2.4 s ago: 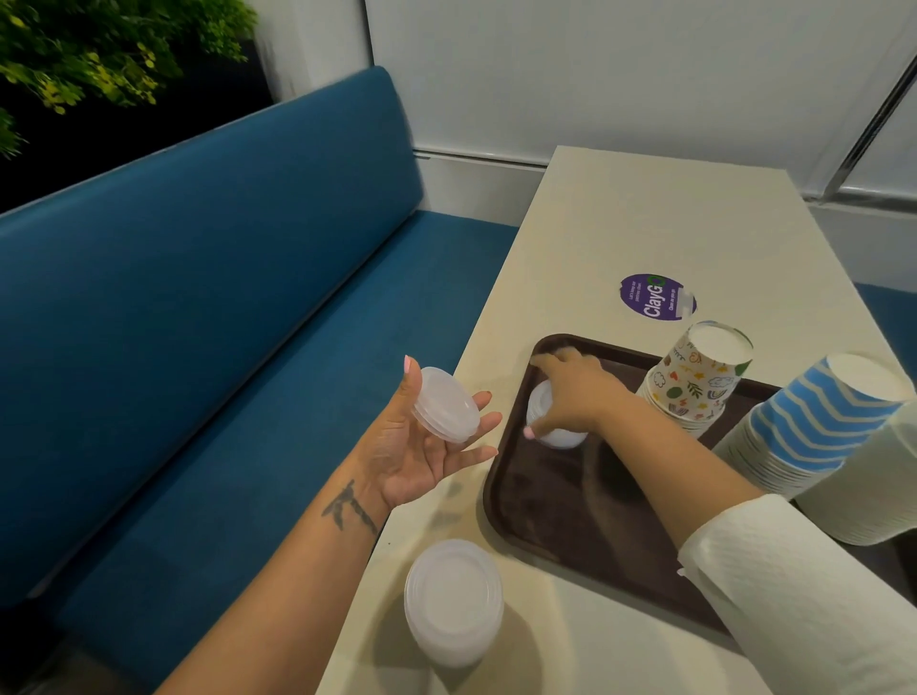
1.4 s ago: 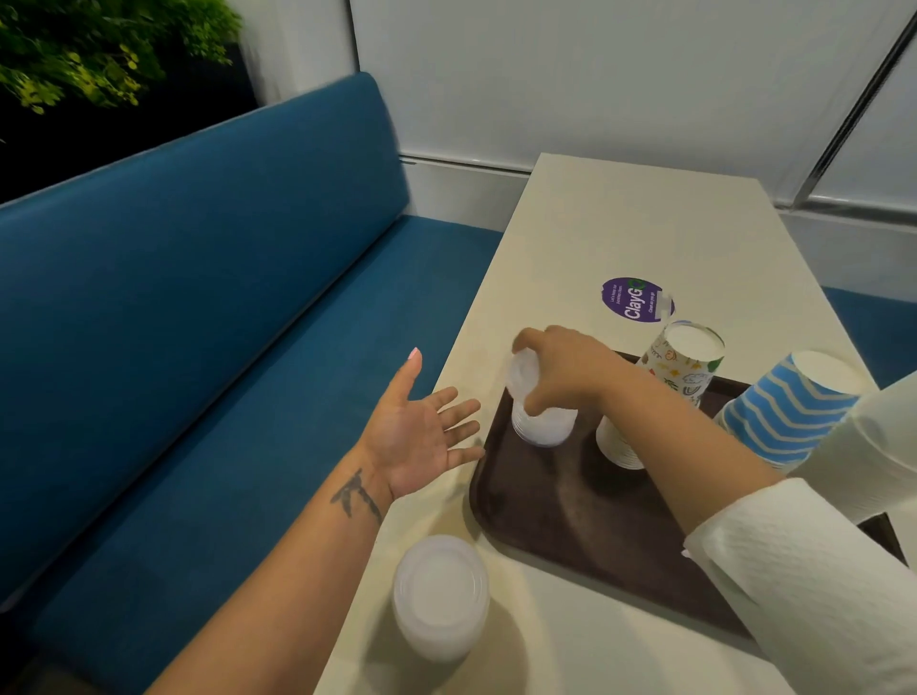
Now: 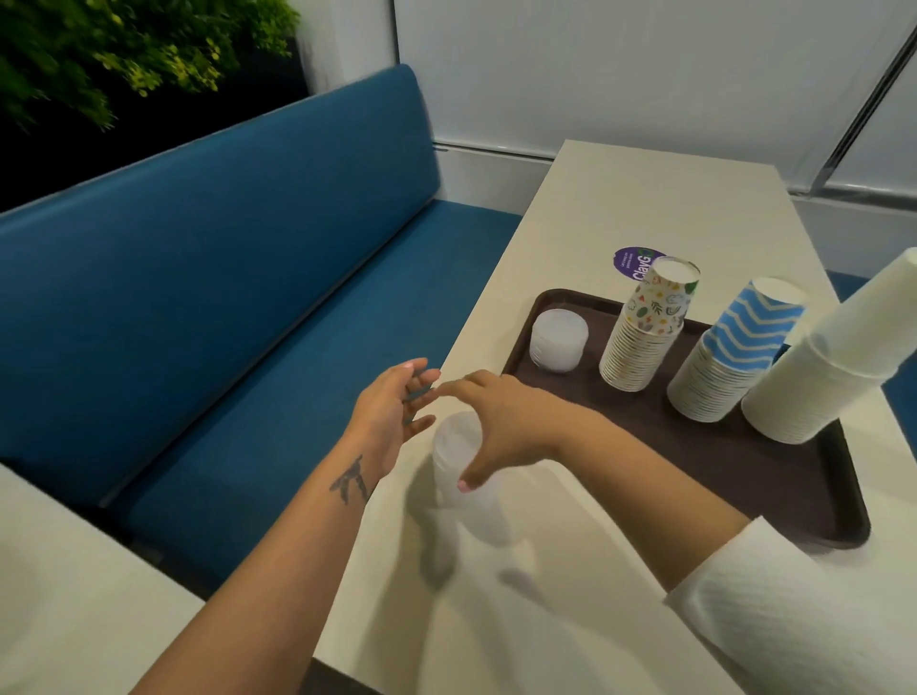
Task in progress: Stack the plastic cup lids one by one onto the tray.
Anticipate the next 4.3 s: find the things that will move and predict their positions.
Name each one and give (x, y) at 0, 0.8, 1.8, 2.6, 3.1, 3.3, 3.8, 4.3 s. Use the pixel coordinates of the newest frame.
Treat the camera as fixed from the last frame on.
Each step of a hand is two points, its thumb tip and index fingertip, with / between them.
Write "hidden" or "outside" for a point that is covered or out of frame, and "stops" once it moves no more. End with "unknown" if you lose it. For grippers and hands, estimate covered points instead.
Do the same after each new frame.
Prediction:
stack of translucent lids: (457, 447) (450, 451) (450, 328) (471, 316) (473, 313) (473, 315) (473, 320) (483, 307)
translucent plastic lid: hidden hidden hidden hidden (537, 276) (552, 312) (550, 325) hidden
left hand: (407, 366)/(428, 363) (390, 403)/(408, 400) (447, 296)/(482, 309) (466, 288)/(497, 297) (473, 270)/(492, 304) (469, 278)/(488, 306) (468, 283)/(489, 312) (479, 276)/(511, 296)
right hand: (455, 482)/(432, 385) (455, 484)/(432, 415) (435, 367)/(420, 283) (465, 328)/(450, 278) (527, 302)/(525, 259) (547, 333)/(542, 293) (544, 344)/(540, 300) (470, 323)/(458, 272)

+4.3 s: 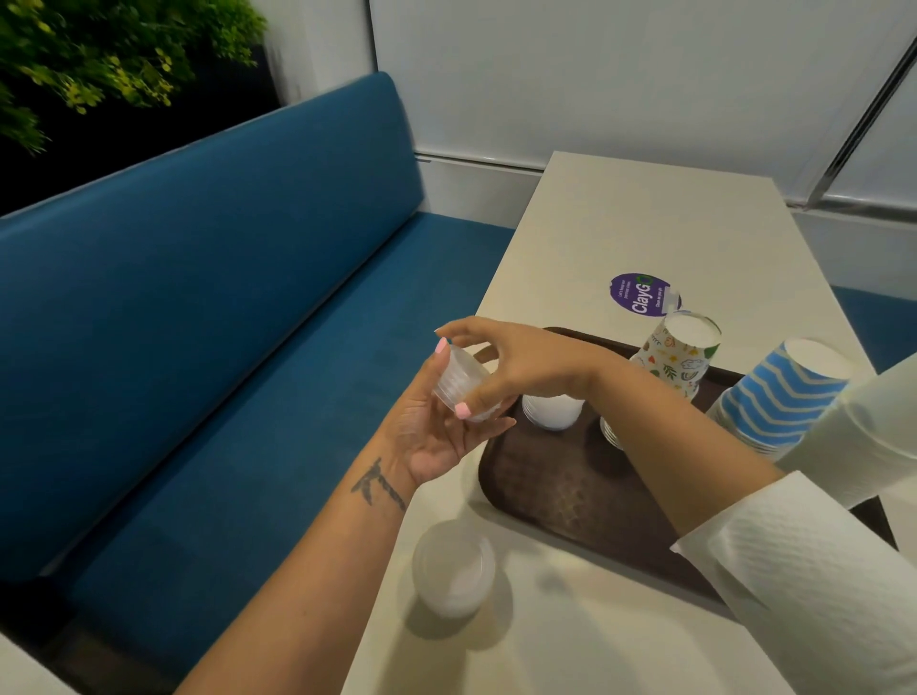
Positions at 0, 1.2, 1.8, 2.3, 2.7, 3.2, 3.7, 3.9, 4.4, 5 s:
stack of translucent lids: (464, 381) (451, 393) (459, 387) (483, 361) (547, 360) (548, 369) (564, 368) stops
stack of translucent lids: (454, 569) (454, 569) (454, 569) (454, 569) (454, 569) (454, 569) (454, 569) (454, 569) (436, 573) (451, 521)
left hand: (458, 343)/(498, 362) (439, 344)/(471, 376) (435, 339)/(485, 367) (434, 334)/(498, 375) (444, 359)/(476, 373) (443, 360)/(475, 371) (401, 406)/(419, 404) (385, 450)/(396, 449) (389, 519)/(416, 550) (402, 510)/(433, 530)
right hand: (449, 403)/(435, 333) (541, 401)/(535, 345) (460, 372)/(455, 322) (470, 391)/(458, 330) (546, 387)/(535, 329) (540, 396)/(536, 329) (465, 430)/(470, 369) (433, 570)/(428, 459) (447, 618)/(420, 509) (443, 572)/(440, 473)

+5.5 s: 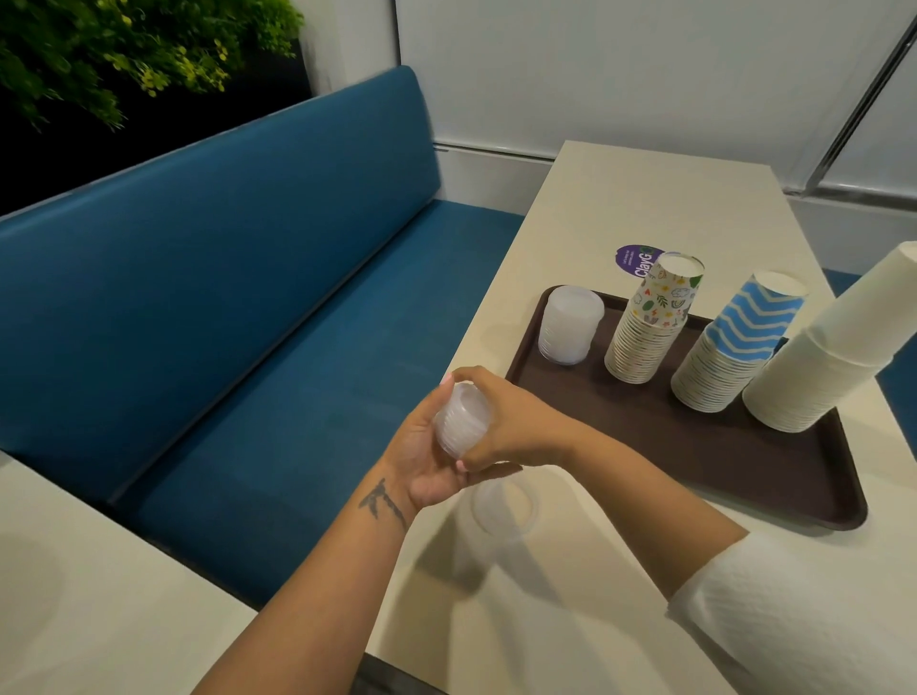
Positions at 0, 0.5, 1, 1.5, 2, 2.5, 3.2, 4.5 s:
stack of translucent lids: (464, 420) (450, 419) (460, 401) (459, 369) (467, 349) (477, 330) (498, 326) (487, 335)
translucent plastic lid: hidden hidden hidden (553, 276) (561, 298) hidden hidden hidden
left hand: (464, 375)/(502, 392) (440, 380)/(479, 393) (445, 365)/(492, 372) (452, 331)/(480, 350) (459, 312)/(488, 334) (459, 291)/(497, 314) (474, 285)/(522, 300) (467, 290)/(507, 313)
right hand: (454, 461)/(444, 378) (440, 444)/(437, 350) (456, 419)/(444, 348) (536, 304)/(541, 254) (548, 316)/(558, 275) (504, 283)/(511, 242) (487, 340)/(473, 288) (555, 316)/(550, 276)

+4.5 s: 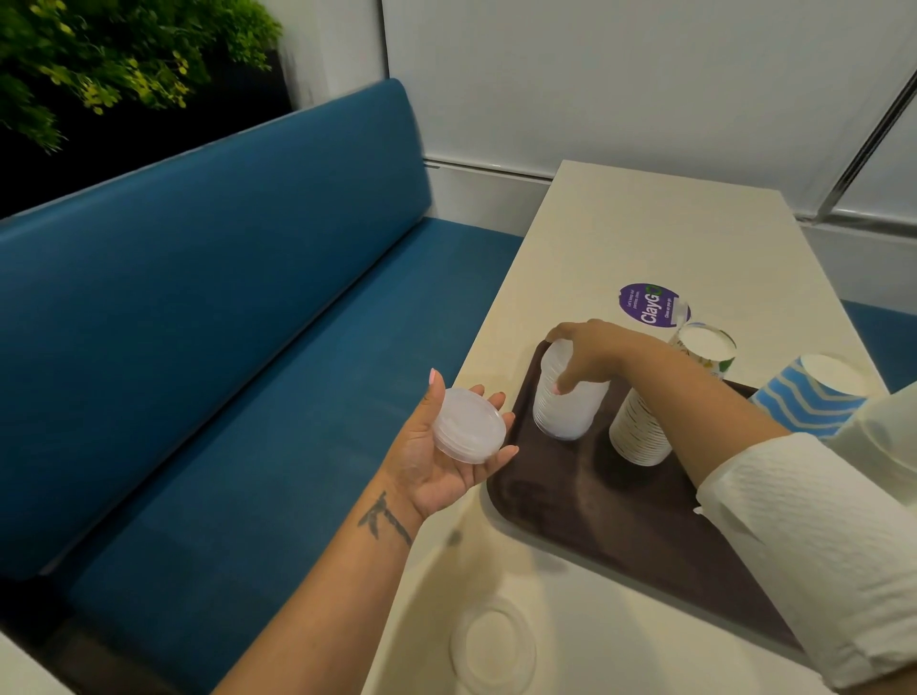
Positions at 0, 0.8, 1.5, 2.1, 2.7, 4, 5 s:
stack of translucent lids: (468, 426) (469, 428) (416, 531) (421, 502) (455, 431) (472, 424) (482, 431)
translucent plastic lid: (491, 646) (491, 646) (491, 646) (511, 529) (568, 346) (588, 365) hidden
left hand: (443, 374)/(494, 390) (441, 377)/(493, 390) (372, 481)/(439, 473) (372, 449)/(445, 447) (419, 380)/(474, 386) (433, 362)/(501, 382) (443, 374)/(508, 392)
right hand: (552, 389)/(546, 335) (522, 353)/(535, 301) outside/(447, 588) (499, 575)/(483, 491) (544, 352)/(556, 315) (465, 450)/(445, 358) (555, 350)/(559, 296)

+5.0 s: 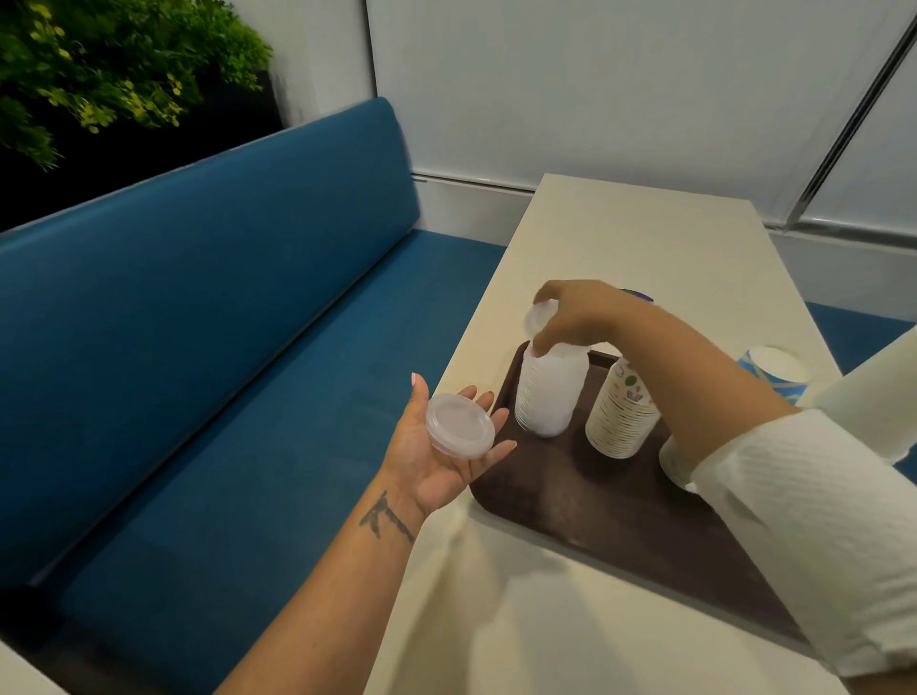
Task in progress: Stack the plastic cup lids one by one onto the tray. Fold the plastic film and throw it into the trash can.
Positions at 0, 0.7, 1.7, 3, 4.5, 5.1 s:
stack of translucent lids: (460, 426) (454, 418) (481, 374) (546, 344) hidden hidden
left hand: (423, 372)/(485, 389) (418, 369)/(480, 383) (414, 349)/(505, 362) (429, 358)/(470, 363) unknown
right hand: (528, 348)/(532, 299) (513, 361)/(540, 311) (478, 411)/(453, 344) (516, 355)/(551, 309) outside outside

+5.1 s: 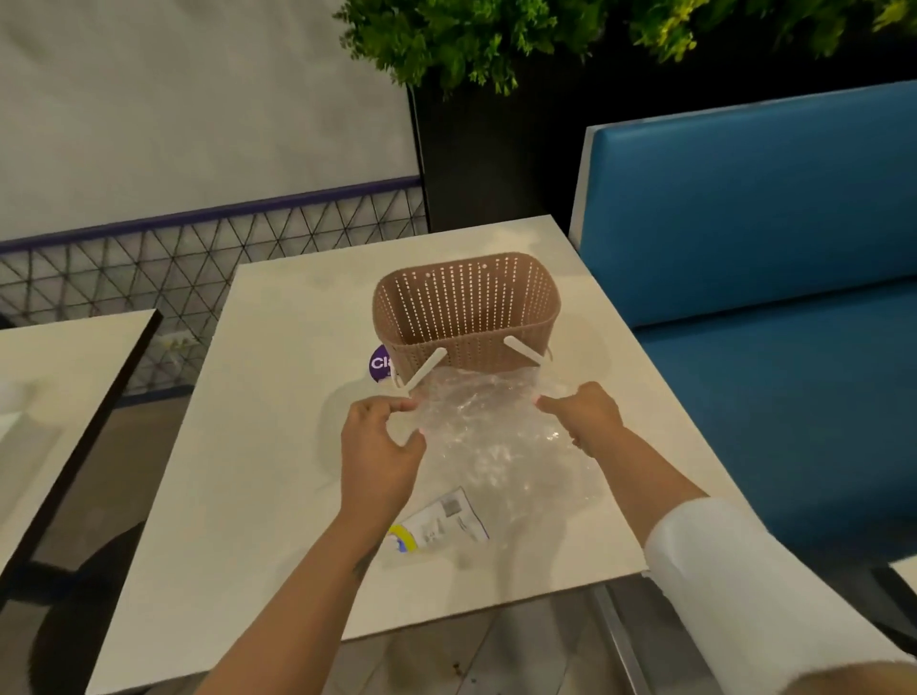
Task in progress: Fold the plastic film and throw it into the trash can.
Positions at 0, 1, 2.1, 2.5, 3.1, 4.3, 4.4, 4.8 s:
clear plastic film with label: (473, 451) (486, 273) (554, 275) (565, 260) (565, 302) (551, 337) (561, 318) (591, 311)
left hand: (419, 431)/(418, 401) (453, 239)/(424, 271) (449, 225)/(483, 254) (493, 270)/(468, 259) (506, 271)/(522, 251) (495, 248)/(508, 259) (499, 253)/(511, 269) (480, 366)/(514, 323)
right hand: (533, 396)/(567, 403) (613, 266)/(595, 276) (638, 245)/(606, 248) (621, 257)/(642, 271) (662, 280)/(663, 256) (654, 264)/(646, 285) (671, 233)/(672, 261) (758, 160)/(729, 183)

